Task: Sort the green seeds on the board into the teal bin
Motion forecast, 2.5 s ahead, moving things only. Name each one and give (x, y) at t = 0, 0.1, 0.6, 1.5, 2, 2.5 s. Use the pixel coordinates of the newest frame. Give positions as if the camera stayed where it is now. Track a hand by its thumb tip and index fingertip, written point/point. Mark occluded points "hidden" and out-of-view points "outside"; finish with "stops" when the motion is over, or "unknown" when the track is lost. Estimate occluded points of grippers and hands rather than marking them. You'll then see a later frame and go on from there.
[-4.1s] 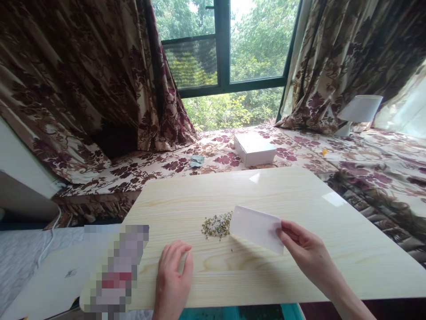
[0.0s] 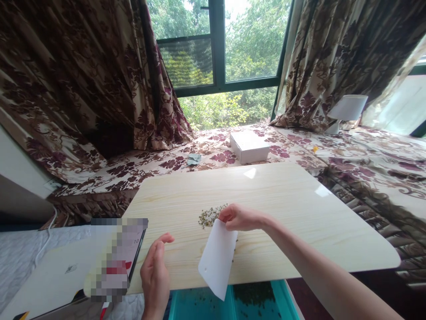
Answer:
white plastic scraper card: (218, 258) (221, 259) (244, 221) (261, 259) (265, 219) (275, 211)
left hand: (160, 243)/(168, 237) (161, 243)/(169, 237) (177, 240)/(178, 237) (186, 240)/(186, 239) (190, 240)/(193, 236) (190, 240)/(193, 236)
right hand: (232, 226)/(220, 228) (235, 227)/(223, 229) (262, 214)/(255, 210) (276, 244)/(268, 242) (283, 213)/(277, 211) (294, 210)/(288, 203)

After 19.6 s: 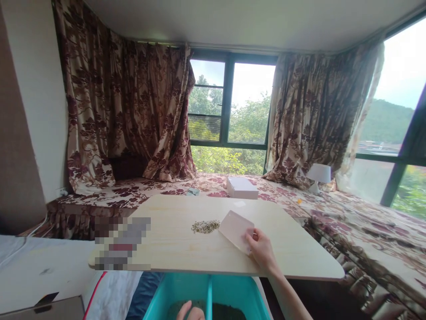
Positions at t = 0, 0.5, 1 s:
white plastic scraper card: (237, 231) (232, 231) (216, 240)
right hand: (245, 232)/(244, 231) (243, 234)/(242, 233) (227, 241)/(227, 240)

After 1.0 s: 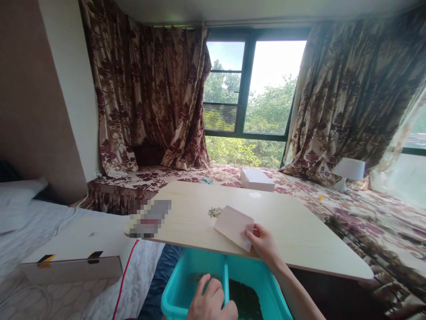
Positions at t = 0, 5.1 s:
white plastic scraper card: (234, 228) (246, 238)
right hand: (245, 229)/(245, 228) (261, 237)/(258, 236)

